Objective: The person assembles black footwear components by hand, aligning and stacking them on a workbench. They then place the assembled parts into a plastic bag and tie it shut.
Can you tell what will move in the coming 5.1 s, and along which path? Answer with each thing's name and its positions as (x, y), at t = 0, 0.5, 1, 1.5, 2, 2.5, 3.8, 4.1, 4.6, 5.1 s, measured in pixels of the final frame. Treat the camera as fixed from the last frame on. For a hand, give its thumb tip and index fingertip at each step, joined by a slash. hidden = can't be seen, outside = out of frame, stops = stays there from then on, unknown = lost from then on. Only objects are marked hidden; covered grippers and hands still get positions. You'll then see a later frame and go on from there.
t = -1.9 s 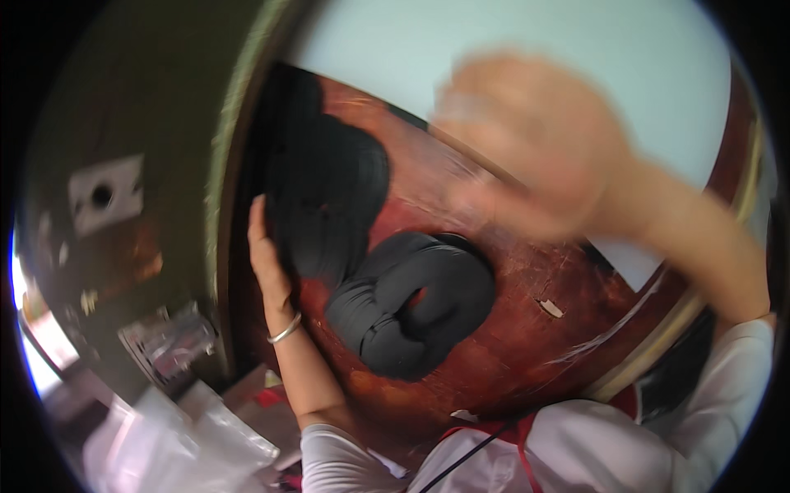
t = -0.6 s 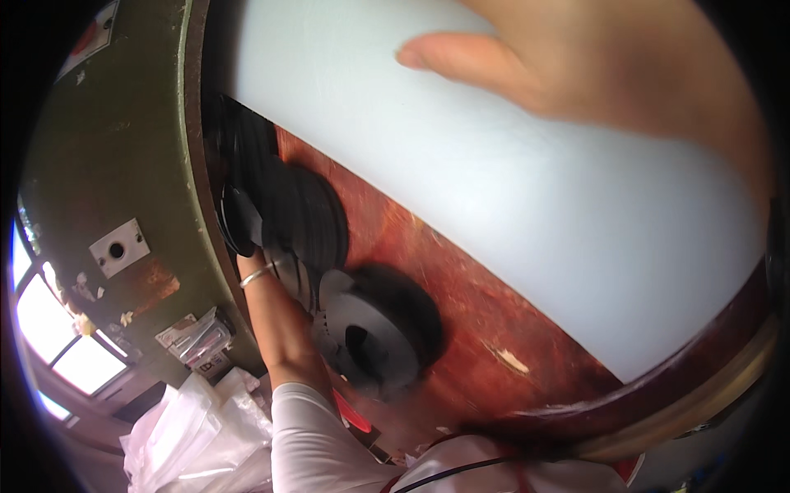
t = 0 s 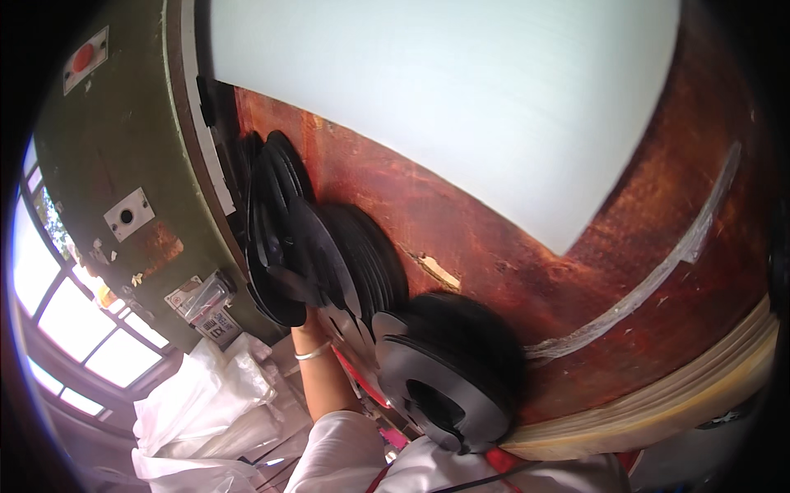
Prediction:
stack of black footwear pieces: (274, 274) (290, 181) (296, 180) (299, 201) (293, 202) (286, 187) (286, 187) (286, 187) (305, 204) (300, 218)
left hand: (272, 256)/(260, 232) (277, 159)/(264, 148) (273, 131)/(287, 135) (298, 168)/(280, 154) (280, 174)/(277, 154) (123, 80)/(104, 71) (258, 120)/(246, 120) (264, 115)/(256, 113) (316, 144)/(305, 125) (338, 171)/(303, 123)

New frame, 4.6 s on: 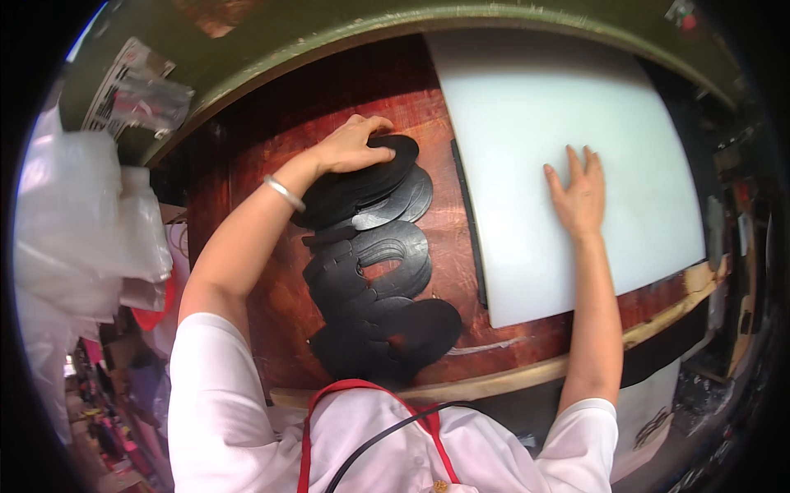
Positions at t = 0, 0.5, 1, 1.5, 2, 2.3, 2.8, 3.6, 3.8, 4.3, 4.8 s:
stack of black footwear pieces: (383, 207) (383, 207) (383, 207) (383, 207) (383, 207) (383, 207) (348, 207) (247, 307) (240, 324) (212, 415) (211, 395)
stack of black footwear pieces: (358, 182) (360, 191) (296, 196) (335, 195) (262, 205) (308, 209) (338, 192) (223, 320) (220, 336) (202, 418) (205, 396)
left hand: (386, 153)/(386, 126) (379, 185)/(400, 137) (316, 171)/(309, 132) (357, 157)/(371, 134) (251, 190)/(267, 160) (324, 177)/(352, 148) (353, 177)/(364, 152) (256, 323)/(213, 300) (251, 329)/(218, 308) (208, 408)/(200, 387) (202, 420)/(195, 414)
right hand: (552, 170)/(573, 149) (474, 260)/(485, 244) (433, 191)/(451, 181) (441, 187)/(452, 179) (437, 192)/(447, 183) (441, 187)/(449, 180) (390, 175)/(421, 151) (259, 310)/(257, 273) (243, 323)/(243, 286) (196, 405)/(174, 378) (203, 391)/(206, 380)

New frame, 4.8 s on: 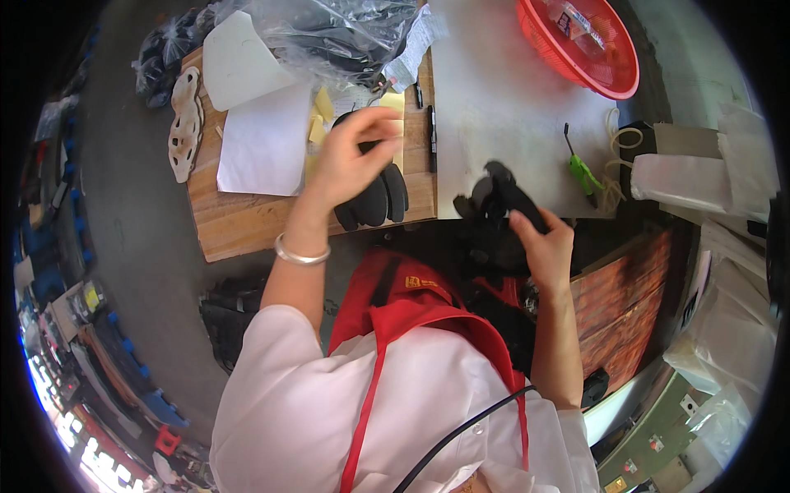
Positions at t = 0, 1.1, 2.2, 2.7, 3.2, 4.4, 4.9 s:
stack of black footwear pieces: (500, 224) (452, 215) hidden hidden hidden hidden hidden
stack of black footwear pieces: (500, 214) (452, 215) hidden hidden hidden hidden hidden
long blue metal strip: hidden hidden hidden hidden hidden (644, 367) (688, 329)
left hand: (404, 155)/(403, 123) (464, 187)/(468, 181) outside (573, 418)/(587, 414) (564, 420)/(579, 414) (562, 342)/(582, 332) (543, 346)/(561, 327)
right hand: (512, 215)/(518, 209) (459, 296)/(469, 284) (522, 464)/(525, 461) outside (631, 481)/(627, 484) (633, 395)/(638, 387) (671, 342)/(671, 344)

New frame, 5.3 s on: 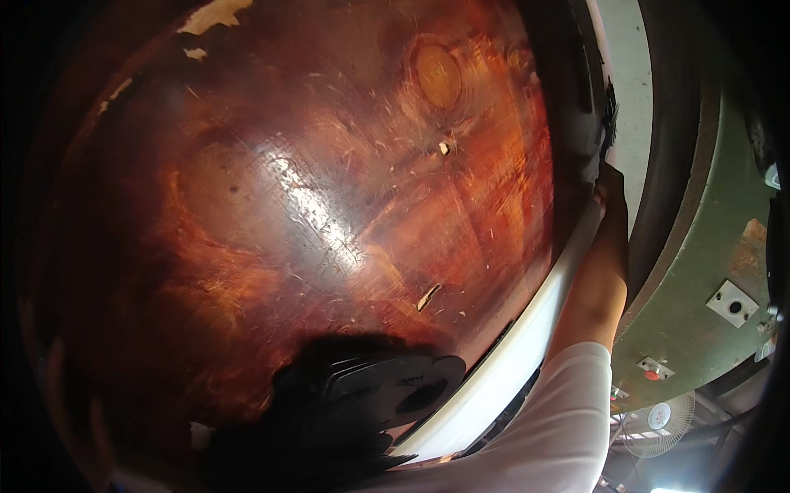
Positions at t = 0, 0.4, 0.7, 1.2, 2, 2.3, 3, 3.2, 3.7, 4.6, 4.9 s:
stack of black footwear pieces: (610, 117) (610, 117) (610, 117) (610, 117) hidden hidden (582, 78) (588, 81) (508, 124) hidden hidden
long blue metal strip: (612, 172) (596, 199) (587, 273) (571, 302) (547, 340) (512, 357) (491, 353) (492, 354) (520, 376) hidden hidden
right hand: (598, 161)/(590, 162) (587, 219)/(579, 218) (575, 337)/(577, 319) (586, 192)/(581, 195) (511, 391)/(522, 384) (480, 405)/(492, 401) (466, 421)/(480, 412) (465, 421)/(481, 411) (473, 423)/(475, 416) (701, 380)/(704, 382) (421, 451)/(415, 437)

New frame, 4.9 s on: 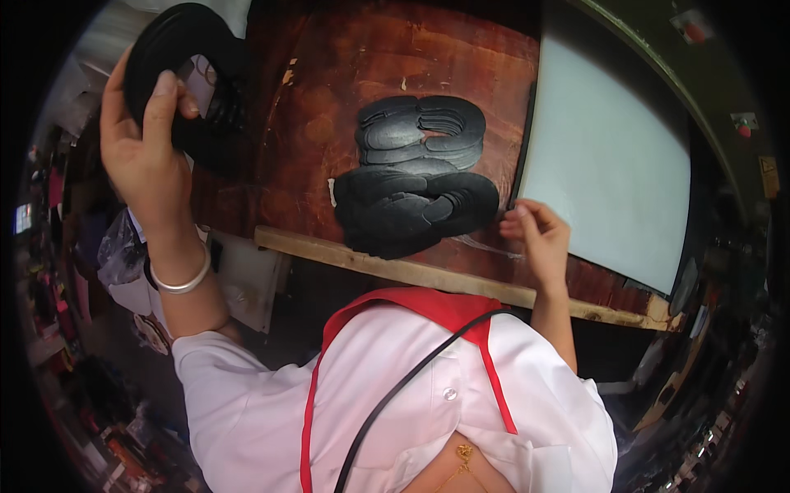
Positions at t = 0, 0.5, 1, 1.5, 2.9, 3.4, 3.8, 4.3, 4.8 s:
stack of black footwear pieces: (413, 210) (413, 210) (413, 210) (413, 210) (384, 193) (268, 222) (203, 205) (191, 199) (156, 292)
stack of black footwear pieces: (191, 84) (426, 195) (389, 187) (379, 202) (379, 196) (250, 235) (177, 221) (170, 210) (148, 301)
left hand: (175, 79)/(160, 49) (473, 225)/(490, 182) (418, 208)/(358, 132) (437, 230)/(444, 164) (420, 206)/(399, 135) (343, 226)/(257, 158) (243, 216)/(189, 145) (246, 194)/(215, 143) (204, 272)/(194, 213)
right hand: (517, 207)/(513, 201) (499, 201)/(493, 208) (472, 227)/(485, 188) (483, 220)/(484, 203) (423, 209)/(460, 175) (323, 165)/(347, 100) (234, 204)/(238, 85) (233, 176)/(236, 98) (183, 277)/(160, 242)

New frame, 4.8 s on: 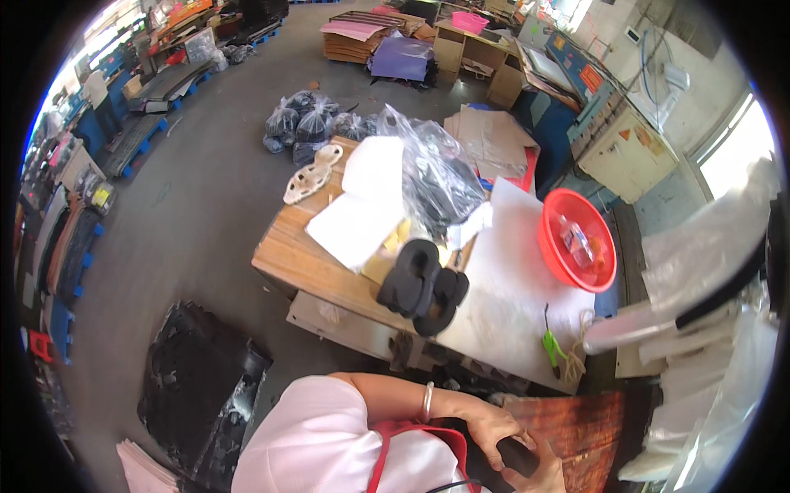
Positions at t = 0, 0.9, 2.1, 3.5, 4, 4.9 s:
stack of black footwear pieces: (506, 456) (457, 282) hidden (450, 291) (445, 295) (439, 300)
stack of black footwear pieces: outside outside outside (516, 319) (456, 296) (445, 292)
stack of black footwear pieces: (506, 454) (458, 280) hidden (451, 290) (446, 293) (440, 298)
left hand: (490, 470)/(531, 442) (396, 283)/(403, 265) outside (415, 292)/(426, 273) (381, 283)/(390, 272) (413, 260)/(407, 240)
right hand: (502, 468)/(530, 424) (462, 315)/(464, 322) outside (537, 322)/(551, 310) (448, 322)/(444, 327) (455, 294)/(475, 298)

